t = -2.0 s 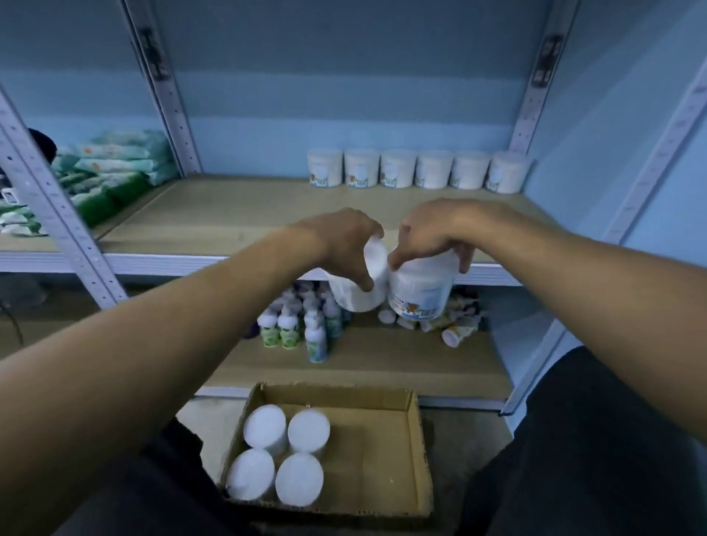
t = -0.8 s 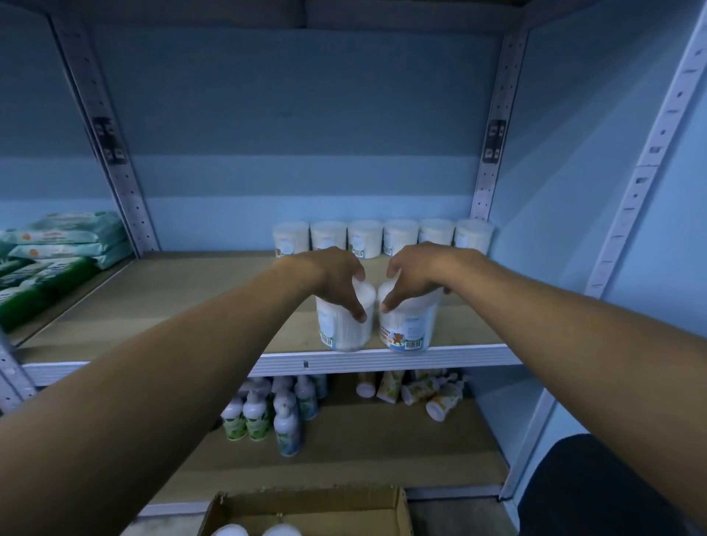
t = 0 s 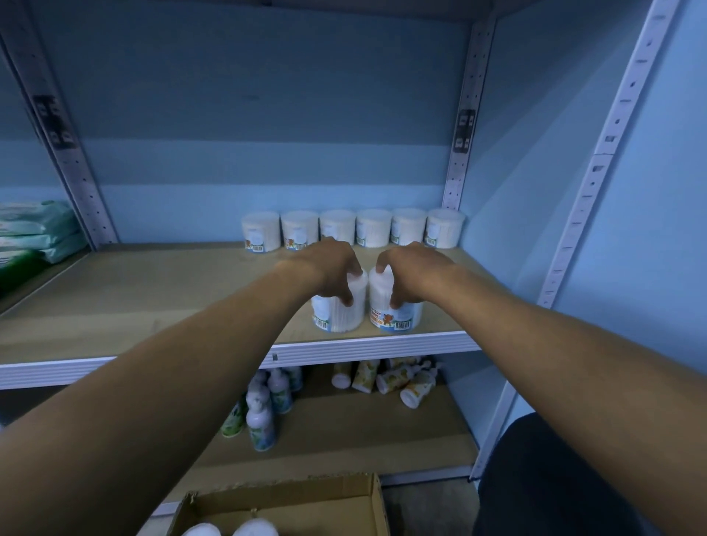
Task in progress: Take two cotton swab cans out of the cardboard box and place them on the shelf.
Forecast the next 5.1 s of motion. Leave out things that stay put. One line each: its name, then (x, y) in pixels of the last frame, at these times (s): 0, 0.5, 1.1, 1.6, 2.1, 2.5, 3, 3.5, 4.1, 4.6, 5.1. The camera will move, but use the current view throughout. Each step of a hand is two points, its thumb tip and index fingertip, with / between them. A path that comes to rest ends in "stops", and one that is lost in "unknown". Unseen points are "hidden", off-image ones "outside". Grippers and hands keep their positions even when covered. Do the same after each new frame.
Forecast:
white cotton swab can: (338, 303) (385, 288) (408, 267) (413, 255) (414, 249) (414, 248) (415, 242) stops
white cotton swab can: (395, 301) (436, 289) (453, 268) (454, 255) (454, 248) (454, 248) (454, 246) (457, 241) stops
left hand: (353, 300)/(358, 267) (400, 284)/(403, 256) (423, 261)/(425, 237) (429, 250)/(427, 229) (432, 240)/(427, 223) (432, 240)/(426, 224) (419, 252)/(414, 224) (386, 288)/(374, 251) (320, 437)/(312, 368) outside/(241, 471) outside
right hand: (392, 306)/(377, 266) (432, 288)/(421, 254) (443, 265)/(444, 239) (444, 253)/(445, 231) (445, 247)/(446, 227) (447, 247)/(447, 227) (441, 251)/(440, 216) (401, 293)/(411, 253) (353, 410)/(358, 338) (310, 525)/(304, 440) outside

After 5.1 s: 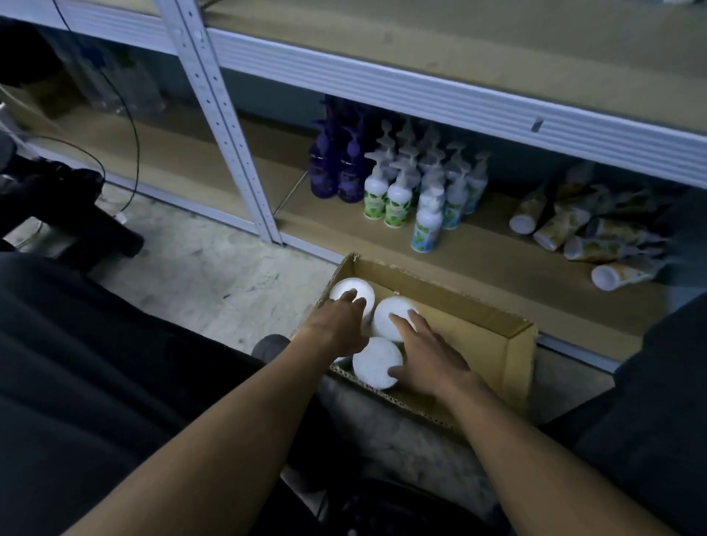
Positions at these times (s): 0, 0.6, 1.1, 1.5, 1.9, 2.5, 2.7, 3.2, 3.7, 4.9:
white cotton swab can: (340, 354) (343, 334) (342, 335) (345, 336) (353, 327) (401, 225) (450, 156) outside outside outside
white cotton swab can: (377, 362) (368, 359) (366, 356) (372, 356) (394, 351) (496, 243) (562, 185) outside outside outside
left hand: (366, 336)/(362, 300) (352, 351)/(342, 318) (350, 352)/(337, 314) (351, 345)/(342, 314) (361, 344)/(354, 298) (429, 227)/(410, 173) (481, 159)/(464, 96) outside outside outside
right hand: (391, 370)/(394, 312) (367, 371)/(368, 338) (355, 367)/(369, 331) (361, 366)/(373, 331) (376, 347)/(395, 314) (468, 229)/(481, 189) (528, 154)/(541, 103) outside outside outside

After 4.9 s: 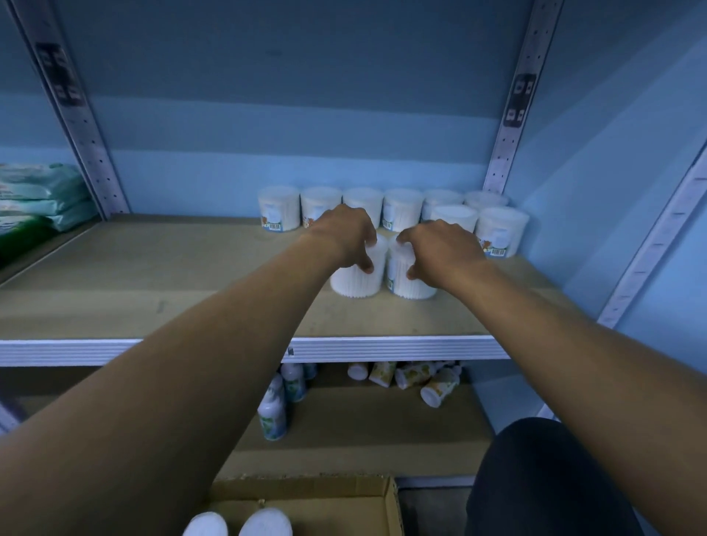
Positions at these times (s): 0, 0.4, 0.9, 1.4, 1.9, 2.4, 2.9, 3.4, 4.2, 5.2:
white cotton swab can: (358, 269) (360, 253) (364, 239) (364, 233) (364, 232) (364, 222) stops
white cotton swab can: (411, 270) (408, 254) (408, 240) (405, 233) (406, 231) (408, 226) stops
white cotton swab can: (207, 526) (207, 526) (207, 526) (207, 526) (207, 526) (207, 526) (207, 526) (207, 526) (207, 526) outside
white cotton swab can: (265, 524) (265, 524) (265, 524) (265, 524) (265, 524) (265, 524) (265, 524) (265, 524) (265, 524) outside
left hand: (374, 270)/(370, 239) (377, 249)/(370, 227) (381, 233)/(372, 211) (380, 226)/(373, 205) (377, 230)/(369, 208) (360, 254)/(347, 205) (301, 292)/(285, 249) (214, 386)/(204, 328) (210, 501)/(204, 447) outside/(219, 504)
right hand: (414, 268)/(403, 240) (412, 248)/(400, 220) (408, 234)/(399, 213) (405, 230)/(401, 210) (407, 226)/(399, 207) (391, 245)/(389, 206) (337, 288)/(339, 245) (265, 371)/(271, 320) (242, 507)/(247, 439) outside/(245, 512)

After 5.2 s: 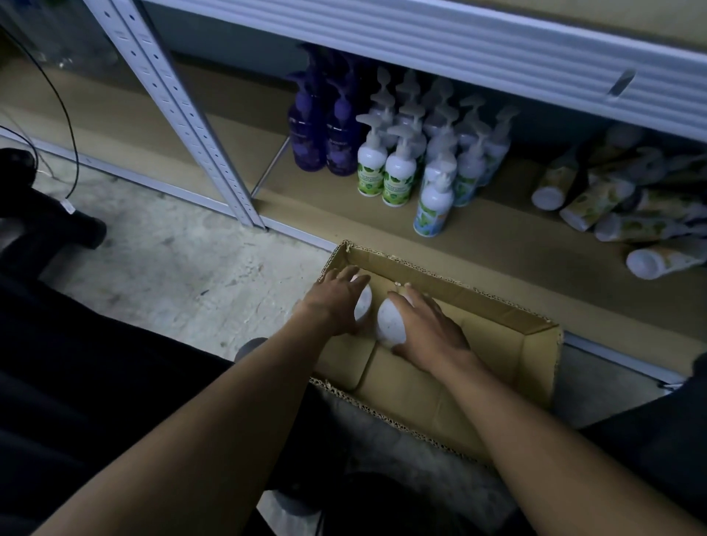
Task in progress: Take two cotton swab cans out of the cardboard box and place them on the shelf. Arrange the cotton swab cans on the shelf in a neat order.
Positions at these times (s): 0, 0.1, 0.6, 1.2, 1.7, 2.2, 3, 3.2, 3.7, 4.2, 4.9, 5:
white cotton swab can: (356, 304) (356, 303) (352, 313) (355, 291) (360, 194) outside outside outside outside outside outside outside
white cotton swab can: (392, 322) (392, 322) (398, 320) (417, 283) (490, 183) outside outside outside outside outside outside outside
left hand: (357, 328)/(366, 272) (356, 329)/(366, 272) (348, 326)/(364, 280) (371, 300)/(382, 230) (421, 200)/(414, 101) outside outside outside outside outside outside outside
right hand: (393, 347)/(391, 289) (395, 347)/(390, 291) (400, 342)/(396, 289) (413, 314)/(411, 247) (495, 223)/(475, 67) outside outside outside outside outside outside outside

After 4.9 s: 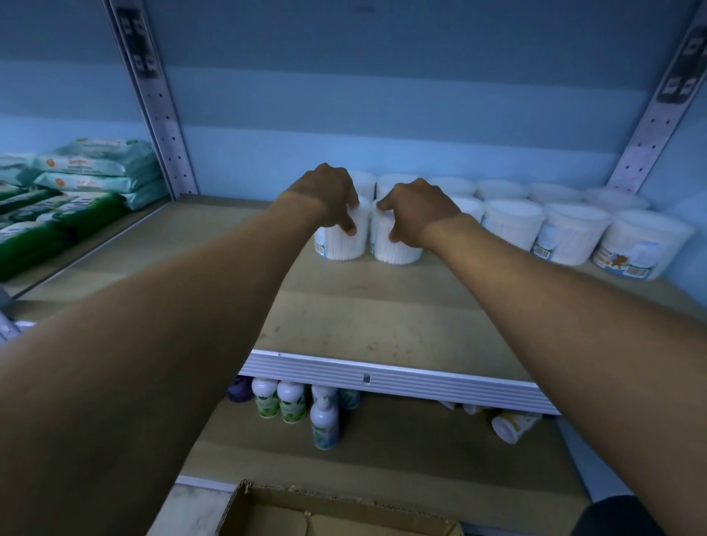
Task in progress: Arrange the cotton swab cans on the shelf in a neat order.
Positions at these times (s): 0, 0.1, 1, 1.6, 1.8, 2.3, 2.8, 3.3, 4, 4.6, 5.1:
white cotton swab can: (570, 233) (570, 233) (570, 233) (570, 233) (570, 233) (570, 233) (570, 233) (577, 236) (568, 243) (574, 255) (583, 273)
white cotton swab can: (641, 244) (641, 244) (641, 244) (641, 244) (641, 244) (641, 244) (641, 244) (636, 246) (633, 250) (653, 263) (676, 286)
white cotton swab can: (341, 231) (342, 229) (345, 221) (350, 224) (344, 216) stops
white cotton swab can: (395, 235) (396, 234) (396, 225) (400, 218) stops
left hand: (356, 233)/(353, 202) (357, 231)/(352, 200) (358, 222)/(354, 193) (373, 221)/(372, 188) (400, 219)/(399, 180) (498, 235)/(494, 194) (567, 245)/(573, 204) (602, 251)/(601, 204) (591, 246)/(606, 203) (608, 251)/(622, 213) (633, 260)/(630, 237)
right hand: (399, 224)/(383, 208) (398, 221)/(384, 205) (401, 214)/(386, 199) (427, 231)/(421, 182) (467, 231)/(457, 184) (555, 249)/(551, 197) (628, 260)/(630, 207) (631, 252)/(638, 207) (638, 254)/(628, 205) (648, 270)/(638, 220) (661, 284)/(653, 239)

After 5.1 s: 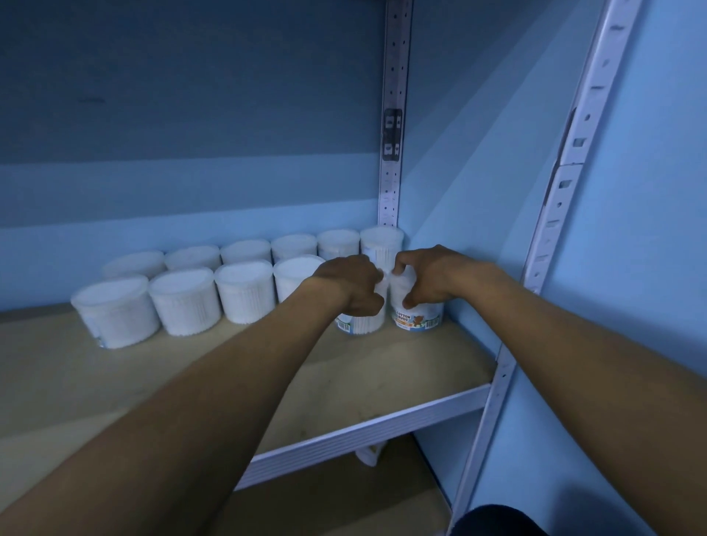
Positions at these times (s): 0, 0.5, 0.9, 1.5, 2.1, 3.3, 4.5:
white cotton swab can: (362, 306) (365, 320) (365, 315) (370, 339) (376, 359) stops
white cotton swab can: (416, 303) (426, 318) (428, 315) (436, 332) (452, 357) (455, 356) (461, 358)
left hand: (376, 294)/(378, 272) (381, 305)/(380, 287) (367, 323)/(378, 274) (372, 339)/(379, 292) (404, 361)/(377, 313) (425, 356)/(369, 311) (421, 353)/(370, 305)
right hand: (401, 307)/(394, 270) (417, 319)/(401, 284) (401, 316)/(399, 275) (414, 326)/(402, 294) (439, 350)/(412, 312) (436, 346)/(411, 305) (448, 351)/(417, 305)

